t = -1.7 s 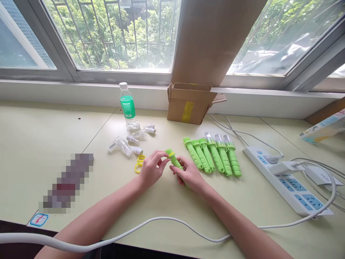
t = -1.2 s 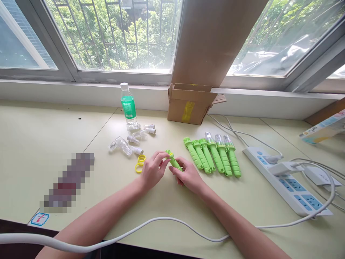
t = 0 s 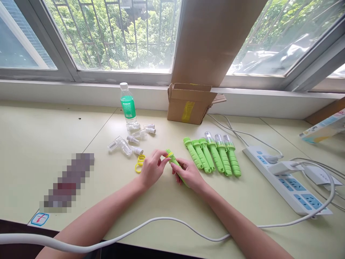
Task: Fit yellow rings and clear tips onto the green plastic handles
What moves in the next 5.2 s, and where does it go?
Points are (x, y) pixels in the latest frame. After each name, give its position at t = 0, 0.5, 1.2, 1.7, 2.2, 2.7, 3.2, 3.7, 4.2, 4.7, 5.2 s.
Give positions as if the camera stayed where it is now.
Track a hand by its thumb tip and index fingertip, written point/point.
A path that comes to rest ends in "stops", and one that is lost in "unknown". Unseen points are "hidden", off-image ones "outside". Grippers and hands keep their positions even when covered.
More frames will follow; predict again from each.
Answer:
yellow ring: (170, 155) (171, 154) (172, 155) (172, 153) (172, 153) (171, 154) (171, 154) (170, 155) (170, 154) (176, 149) (176, 148)
left hand: (168, 159)/(167, 158) (168, 159)/(168, 158) (169, 159)/(168, 157) (168, 162)/(171, 157) (168, 160)/(169, 157) (169, 159)/(168, 157) (168, 160)/(169, 157) (168, 159)/(168, 158) (168, 158)/(167, 157) (163, 154)/(159, 150) (164, 157)/(163, 152)
right hand: (172, 164)/(174, 171) (174, 161)/(174, 172) (175, 163)/(174, 164) (176, 162)/(171, 160) (177, 161)/(173, 166) (176, 162)/(173, 165) (177, 160)/(173, 166) (176, 161)/(171, 164) (175, 161)/(170, 166) (180, 156)/(176, 161) (180, 156)/(177, 161)

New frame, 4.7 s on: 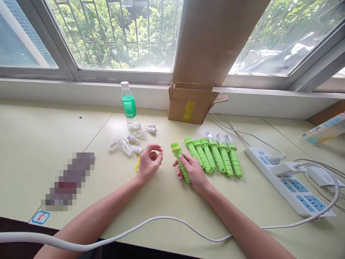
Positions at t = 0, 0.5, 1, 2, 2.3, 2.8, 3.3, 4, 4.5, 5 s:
small clear tip with white base: (137, 150) (137, 150) (137, 150) (137, 150) (137, 150) (140, 149) (153, 145) hidden hidden hidden
left hand: (164, 153)/(160, 149) (165, 157)/(164, 152) (168, 163)/(167, 166) (162, 157)/(158, 152) (161, 157)/(156, 152) (161, 158)/(155, 155) (154, 157)/(165, 154) (173, 163)/(165, 156) (170, 159)/(161, 162) (165, 158)/(162, 159)

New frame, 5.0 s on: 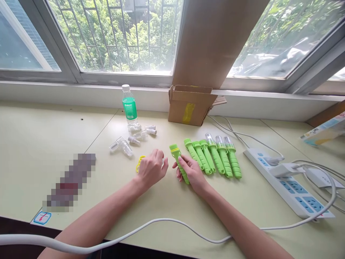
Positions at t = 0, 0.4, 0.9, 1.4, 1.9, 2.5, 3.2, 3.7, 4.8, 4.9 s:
green plastic handle: (181, 164) (181, 164) (181, 164) (181, 164) (181, 164) (174, 167) stops
yellow ring: (175, 150) (175, 151) (176, 150) (175, 151) (175, 151) (166, 159) (167, 160) stops
small clear tip with white base: hidden hidden hidden (161, 154) (160, 154) (154, 151) (157, 151) (160, 153) (160, 150) (161, 150)
left hand: (165, 159)/(162, 160) (165, 162)/(164, 160) (164, 159)/(162, 161) (163, 157)/(165, 151) (164, 155)/(159, 153) (154, 143)/(148, 147) (157, 145)/(152, 146) (160, 148)/(157, 148) (158, 148)/(157, 141) (159, 149)/(158, 142)
right hand: (180, 159)/(177, 164) (179, 158)/(177, 164) (179, 158)/(176, 162) (179, 158)/(176, 164) (178, 158)/(176, 164) (171, 169)/(167, 163) stops

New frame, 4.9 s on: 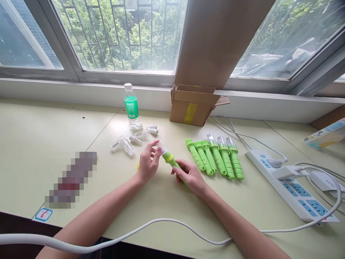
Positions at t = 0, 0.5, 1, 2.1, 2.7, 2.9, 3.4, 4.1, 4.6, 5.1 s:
yellow ring: (170, 159) (170, 160) (173, 159) (173, 157) (174, 157) (173, 157) (168, 166) (168, 162) (168, 160) (168, 157)
small clear tip with white base: (162, 150) (163, 150) (164, 147) (166, 145) (166, 145) (165, 146) (160, 160) (161, 158) (161, 155) (162, 153)
clear plastic cap: (128, 147) (128, 147) (128, 147) hidden (156, 152) (146, 146) (157, 158) (156, 155) (157, 153) (158, 150)
left hand: (160, 149)/(159, 142) (161, 149)/(160, 144) (162, 152)/(160, 141) (151, 154)/(156, 148) (151, 144)/(152, 141) (135, 135)/(143, 142) (159, 148)/(157, 155) (161, 150)/(155, 148) (162, 149)/(155, 145) (162, 148)/(153, 143)
right hand: (174, 168)/(170, 164) (175, 169)/(171, 166) (173, 169)/(172, 170) (174, 167)/(172, 167) (174, 167)/(173, 168) (173, 168)/(172, 169) (171, 176)/(169, 173) (174, 171)/(172, 164) (177, 168)/(176, 163) (176, 168)/(175, 159)

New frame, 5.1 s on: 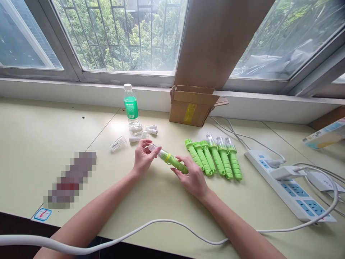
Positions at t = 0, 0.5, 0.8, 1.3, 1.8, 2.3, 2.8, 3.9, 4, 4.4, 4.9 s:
clear plastic cap: (157, 150) (159, 149) (159, 150) (159, 149) (158, 150) (155, 157) (155, 156) (158, 152) stops
left hand: (161, 148)/(152, 144) (161, 148)/(156, 142) (162, 149)/(157, 142) (162, 149)/(157, 142) (150, 142)/(156, 143) (156, 144)/(159, 149) (162, 149)/(160, 148) (161, 148)/(160, 149) (160, 147)/(159, 147) (159, 146)/(158, 150) (159, 146)/(158, 151)
right hand: (175, 168)/(175, 159) (177, 166)/(174, 160) (175, 168)/(175, 161) (176, 166)/(173, 164) (174, 168)/(173, 163) (171, 172)/(171, 166) (171, 172)/(170, 166) (173, 168)/(172, 172) (173, 169)/(171, 168) (176, 168)/(175, 160) (177, 166)/(177, 174)

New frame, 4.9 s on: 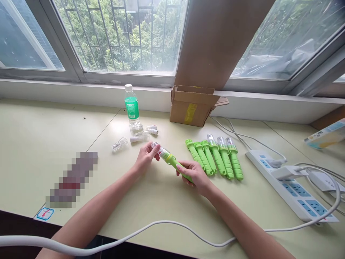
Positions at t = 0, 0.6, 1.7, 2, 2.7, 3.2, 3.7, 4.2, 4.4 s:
left hand: (160, 146)/(159, 151) (161, 147)/(161, 147) (161, 148)/(161, 153) (161, 149)/(162, 148) (163, 149)/(162, 144) (160, 147)/(163, 150) (160, 148)/(162, 151) (161, 147)/(165, 147) (162, 148)/(165, 148)
right hand: (178, 166)/(177, 174) (178, 167)/(175, 160) (177, 166)/(180, 176) (180, 165)/(175, 173) (181, 165)/(178, 157) (178, 166)/(177, 156) (177, 168)/(171, 165) (177, 166)/(174, 161) (179, 167)/(177, 158)

